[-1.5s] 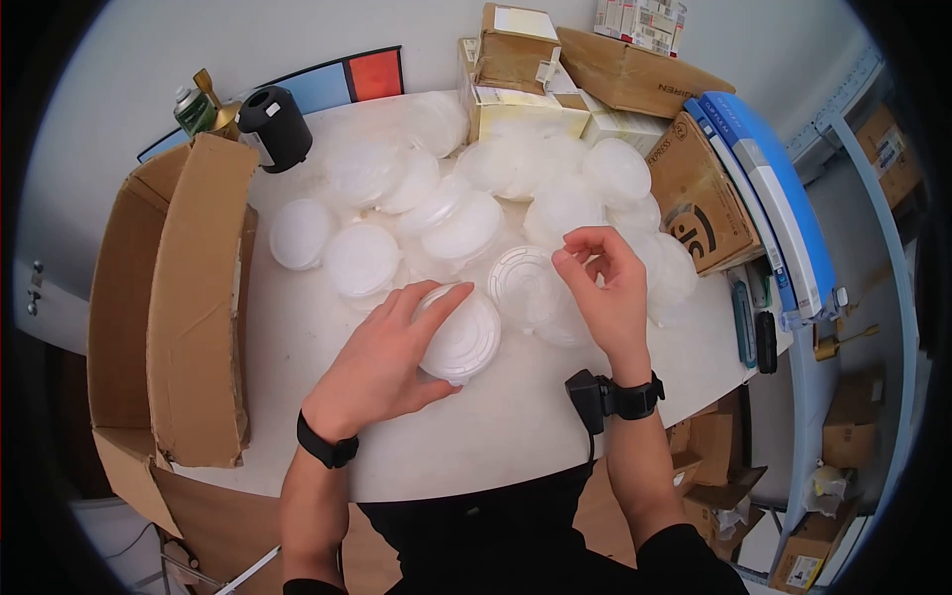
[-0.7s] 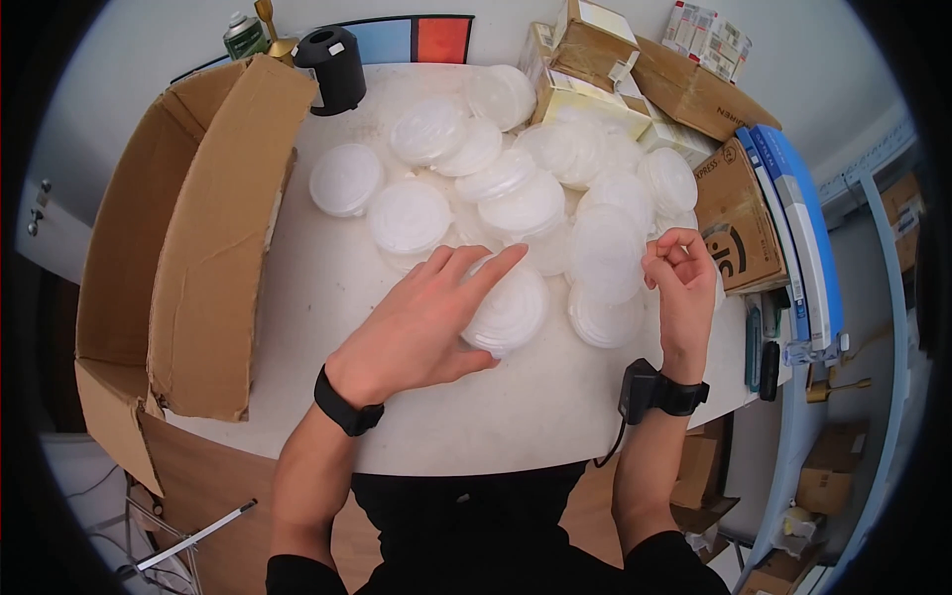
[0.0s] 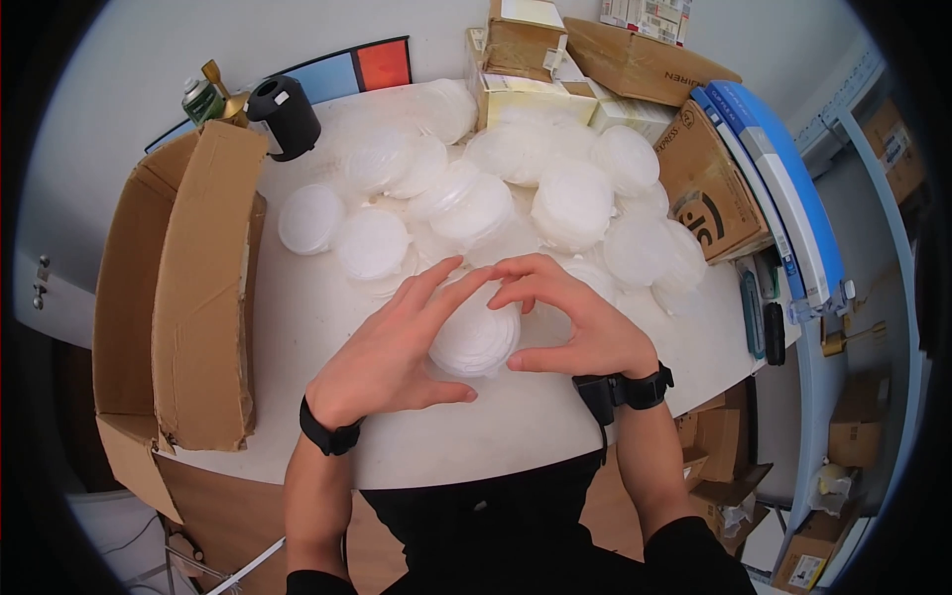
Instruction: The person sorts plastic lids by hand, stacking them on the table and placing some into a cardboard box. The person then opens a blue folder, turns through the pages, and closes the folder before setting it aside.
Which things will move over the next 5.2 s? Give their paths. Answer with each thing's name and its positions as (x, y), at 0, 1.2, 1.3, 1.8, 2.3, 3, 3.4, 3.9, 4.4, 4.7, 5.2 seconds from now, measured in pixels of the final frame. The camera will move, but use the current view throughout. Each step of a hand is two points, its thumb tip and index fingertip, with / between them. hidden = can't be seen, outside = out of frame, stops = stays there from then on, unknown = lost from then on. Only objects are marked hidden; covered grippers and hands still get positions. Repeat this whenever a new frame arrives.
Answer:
tall stack of translucent plastic lids: (474, 333) (469, 324) (469, 326) (470, 325) (443, 317) (465, 327) (456, 327) (463, 327) (470, 318) stops
translucent round plastic lid: (580, 293) (580, 293) (580, 293) (580, 293) (580, 293) (546, 315) (558, 325) (550, 333) (544, 351) (546, 357) (539, 371)
left hand: (464, 387)/(483, 266) (456, 377)/(484, 276) (456, 377)/(485, 277) (454, 376)/(488, 278) (433, 362)/(456, 262) (462, 375)/(487, 277) (452, 377)/(482, 276) (452, 383)/(470, 261) (464, 376)/(473, 258) (466, 374)/(475, 260) (464, 373)/(474, 266)
right hand: (514, 356)/(498, 305) (515, 302)/(507, 282) (514, 303)/(505, 285) (550, 256)/(546, 254) (561, 258)/(555, 249) (541, 291)/(534, 268) (558, 290)/(555, 276) (553, 291)/(558, 288) (537, 319)/(531, 306) (537, 325)/(532, 317) (536, 373)/(526, 336)

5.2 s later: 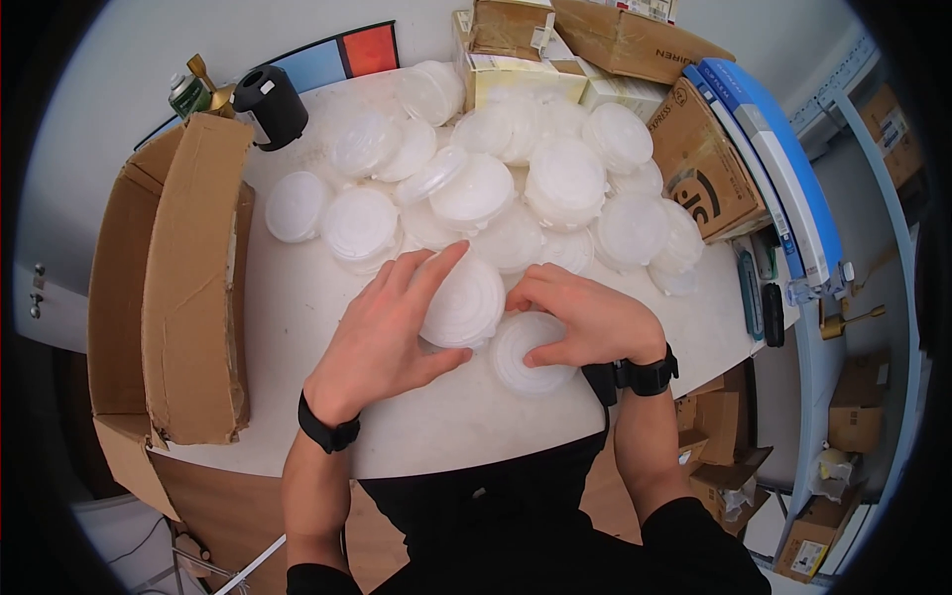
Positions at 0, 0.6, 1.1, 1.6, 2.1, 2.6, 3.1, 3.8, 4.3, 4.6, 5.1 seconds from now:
tall stack of translucent plastic lids: (461, 302) (461, 301) (460, 302) (459, 303) (454, 310) (463, 305) (459, 309) (458, 312) (462, 315) (464, 315) (475, 319)
translucent round plastic lid: (533, 353) (539, 369) (535, 367) (528, 364) (503, 270) (465, 292) (459, 304) (456, 309) hidden hidden hidden
left hand: (456, 356)/(463, 246) (458, 355)/(462, 246) (460, 354)/(463, 249) (454, 355)/(460, 246) (475, 360)/(460, 226) (466, 353)/(470, 245) (448, 368)/(472, 255) (447, 371)/(476, 265) (449, 372)/(481, 269) (452, 373)/(484, 267) (463, 376)/(498, 274)
right hand: (530, 355)/(518, 317) (535, 335)/(536, 327) (533, 331)/(527, 325) (531, 326)/(541, 319) (543, 240)/(535, 218) (505, 286)/(496, 261) (496, 306)/(488, 258) (496, 307)/(488, 267) (550, 226)/(544, 207) (512, 264)/(504, 219) (505, 256)/(495, 213)

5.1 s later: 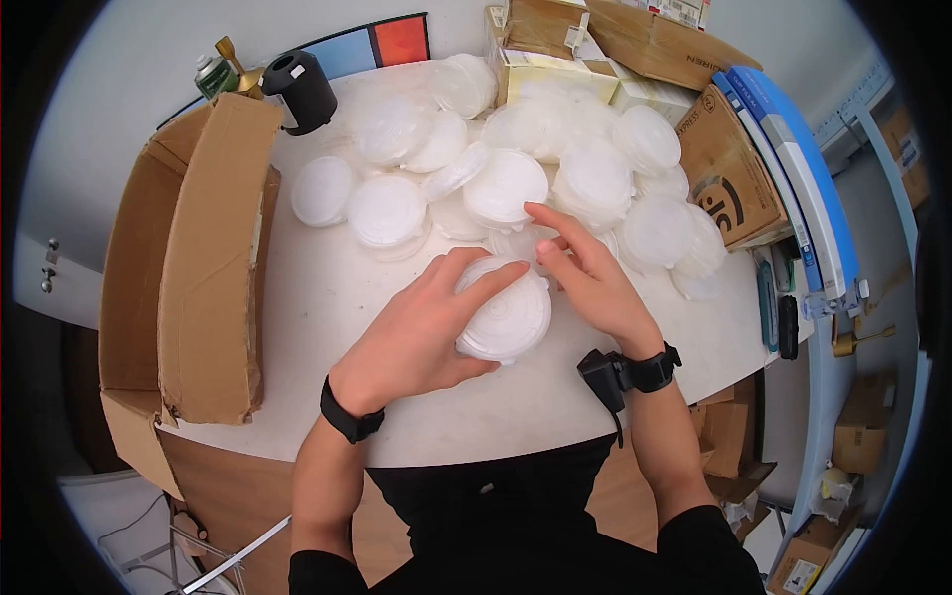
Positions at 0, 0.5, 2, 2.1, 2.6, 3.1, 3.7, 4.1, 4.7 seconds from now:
tall stack of translucent plastic lids: (501, 311) (500, 290) (496, 292) (492, 288) (490, 290) (500, 285) stops
translucent round plastic lid: (504, 186) (572, 186) (500, 273) (495, 268) (489, 279) (504, 270) (498, 276) hidden hidden
left hand: (484, 368)/(527, 267) (487, 351)/(496, 216) (494, 348)/(490, 228) (493, 346)/(485, 226) (472, 348)/(481, 229) (484, 338)/(484, 219) (466, 346)/(479, 223) stops
right hand: (533, 251)/(525, 208) (596, 210)/(615, 173) (544, 281)/(530, 257) (540, 291)/(528, 262) (533, 298)/(517, 257) (541, 276)/(530, 215) (525, 298)/(515, 238) (519, 359)/(498, 259) (515, 344)/(499, 254)

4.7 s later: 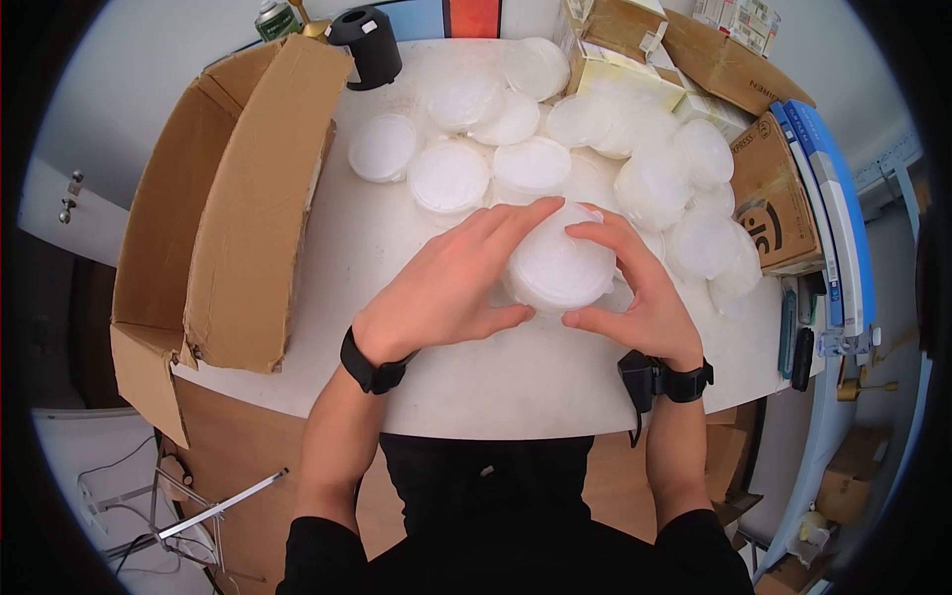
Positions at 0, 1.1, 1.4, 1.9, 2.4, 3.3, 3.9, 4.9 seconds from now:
left hand: (519, 313)/(558, 199) (519, 305)/(550, 211) (524, 318)/(554, 211) (517, 342)/(521, 216) (487, 391)/(471, 290) (479, 367)/(485, 335) (491, 377)/(494, 339) (490, 365)/(486, 330)
right hand: (568, 324)/(568, 234) (565, 315)/(572, 225) (565, 327)/(570, 231) (568, 378)/(604, 279) (592, 369)/(639, 302) (594, 369)/(606, 326) (593, 364)/(598, 342) (592, 357)/(595, 338)

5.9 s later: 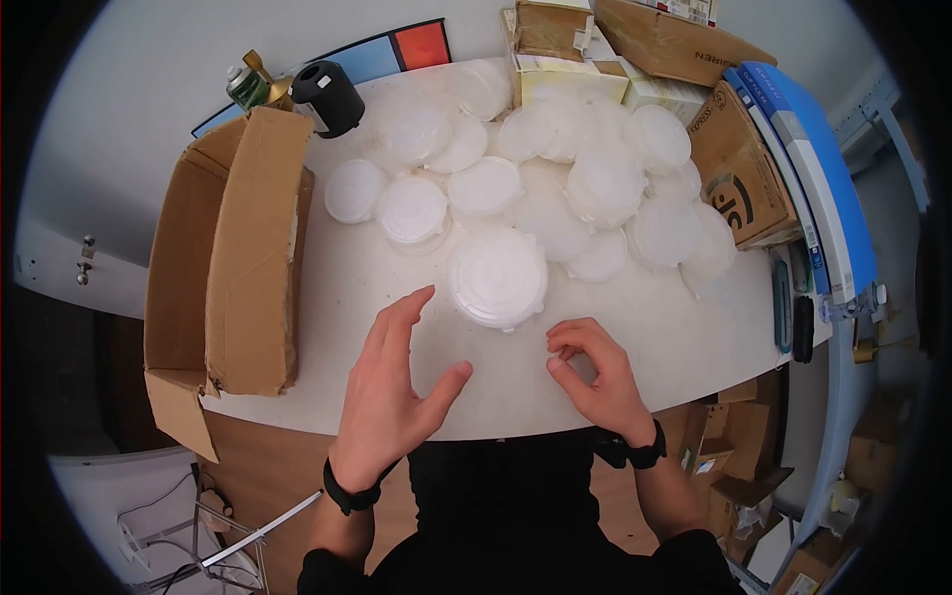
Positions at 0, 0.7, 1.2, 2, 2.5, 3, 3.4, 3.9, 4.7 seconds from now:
short stack of translucent plastic lids: (412, 208) (412, 208) (409, 202) (410, 214) (510, 270) (508, 272) (516, 261) (512, 254) (509, 255)
left hand: (460, 366)/(426, 290) (447, 226)/(435, 186) (432, 232)/(410, 172) (451, 244)/(410, 178) (537, 327)/(544, 242) (517, 335)/(533, 227) (504, 322)/(520, 203) (496, 321)/(501, 202) (494, 322)/(495, 196)
right hand: (556, 361)/(557, 342) (549, 208)/(544, 196) (544, 215)/(533, 208) (530, 229)/(523, 220) (529, 220)/(523, 219) (528, 232)/(517, 220) (529, 225)/(526, 217) (535, 229)/(533, 205) (526, 239)/(523, 202)

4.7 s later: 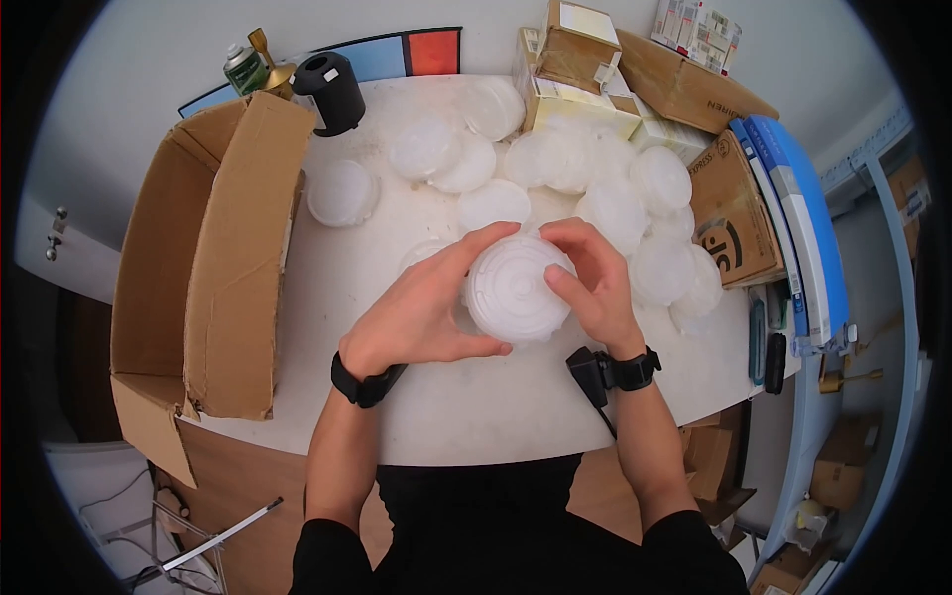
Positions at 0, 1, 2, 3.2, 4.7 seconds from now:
short stack of translucent plastic lids: (521, 287) (517, 281) (537, 262) (514, 274) (512, 275)
left hand: (500, 353)/(515, 226) (501, 335)/(501, 223) (504, 347)/(507, 211) (493, 339)/(499, 211) (491, 340)/(512, 262)
right hand: (542, 273)/(540, 234) (542, 309)/(538, 220) (573, 276)/(539, 239) (569, 257)/(545, 245) (561, 243)/(551, 233)

